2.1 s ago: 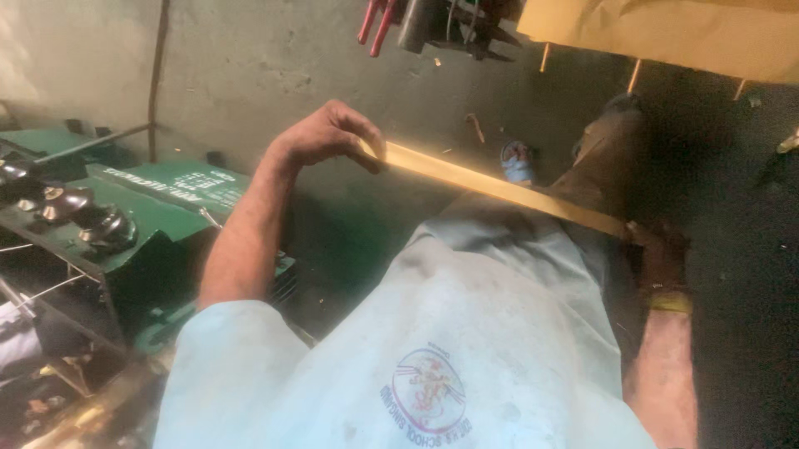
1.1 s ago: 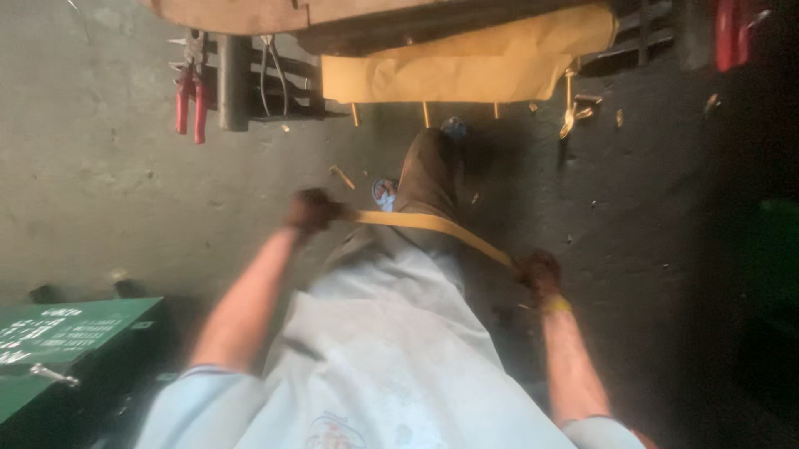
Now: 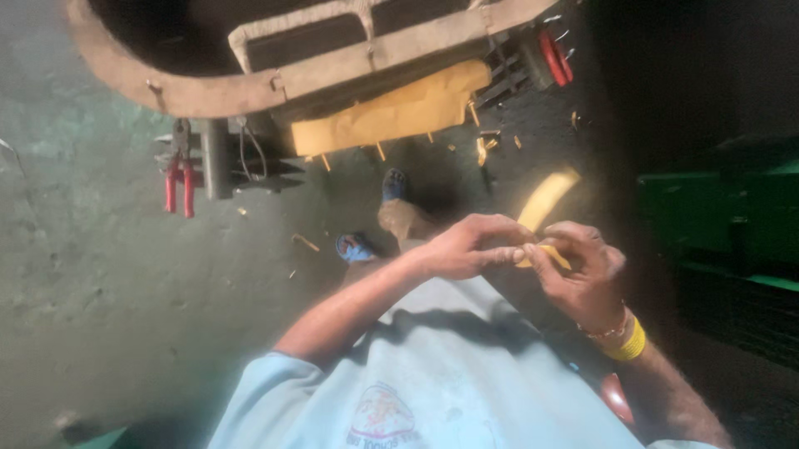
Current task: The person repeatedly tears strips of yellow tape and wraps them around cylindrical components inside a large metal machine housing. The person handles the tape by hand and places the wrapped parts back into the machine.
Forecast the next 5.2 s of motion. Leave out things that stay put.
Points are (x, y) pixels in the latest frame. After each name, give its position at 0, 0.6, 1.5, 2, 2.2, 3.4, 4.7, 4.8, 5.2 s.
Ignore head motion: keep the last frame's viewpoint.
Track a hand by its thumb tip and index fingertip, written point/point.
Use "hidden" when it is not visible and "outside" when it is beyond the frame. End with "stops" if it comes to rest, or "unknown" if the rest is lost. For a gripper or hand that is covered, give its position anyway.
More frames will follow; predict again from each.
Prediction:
yellow paper tape strip: (539, 210) (526, 244) (496, 216) (482, 106) (489, 103) (510, 44) outside (471, 11) (440, 15)
left hand: (516, 259)/(532, 238) (473, 245)/(476, 238) (497, 237)/(501, 220) (485, 113)/(483, 106) (498, 109)/(494, 104) (507, 38)/(509, 25) outside outside outside
right hand: (528, 246)/(548, 226) (582, 219)/(585, 215) (508, 222)/(507, 213) outside (557, 4)/outside (526, 33)/(527, 11) (460, 5)/outside (470, 7)/(466, 11) outside

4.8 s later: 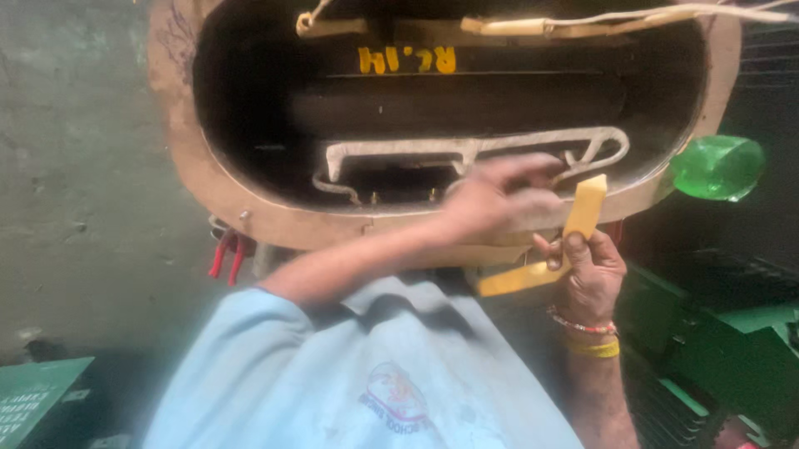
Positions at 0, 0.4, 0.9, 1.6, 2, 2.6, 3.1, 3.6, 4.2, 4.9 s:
yellow paper tape strip: (574, 234) (539, 189) (514, 161) (524, 163) (520, 175) (515, 191) (513, 158) (563, 17) (553, 9) (533, 108)
wire lead with yellow sleeve: (514, 26) (530, 47) (595, 47) (599, 46) (594, 59) (598, 55) (596, 79) (590, 85) stops
left hand: (538, 193)/(546, 162) (476, 46)/(478, 42) (515, 59)/(528, 50) (510, 70)/(531, 58) (506, 81)/(518, 70) (518, 86)/(532, 60) (515, 93)/(535, 77) (523, 73)/(516, 69) (512, 80)/(525, 65) (514, 95)/(530, 79)
right hand: (575, 234)/(569, 226) (564, 152)/(552, 150) (534, 86)/(531, 82) (537, 79)/(525, 78) (522, 88)/(517, 89) (518, 97)/(509, 99) (533, 68)/(520, 83) (541, 104)/(557, 75) (517, 91)/(530, 80) (545, 89)/(537, 85)

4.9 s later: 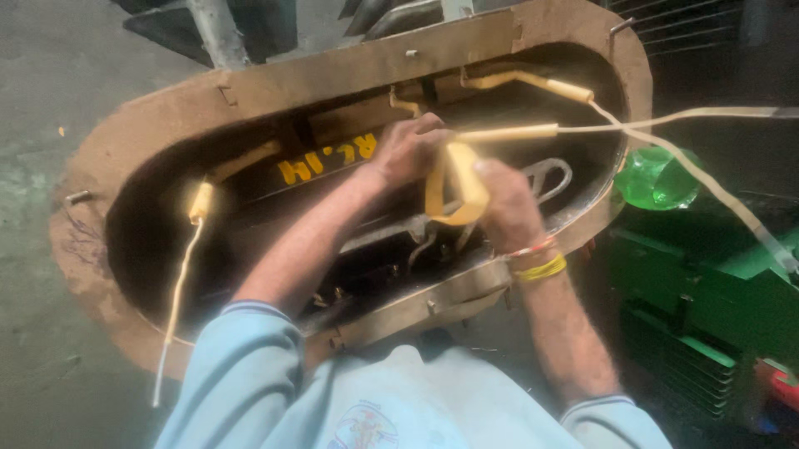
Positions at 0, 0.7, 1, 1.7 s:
left hand: (446, 152)/(456, 136) (419, 146)/(450, 124) (439, 135)/(429, 112) (445, 135)/(422, 106)
right hand: (465, 171)/(458, 161) (467, 192)/(469, 185) (458, 165)/(459, 145) (453, 171)/(457, 134)

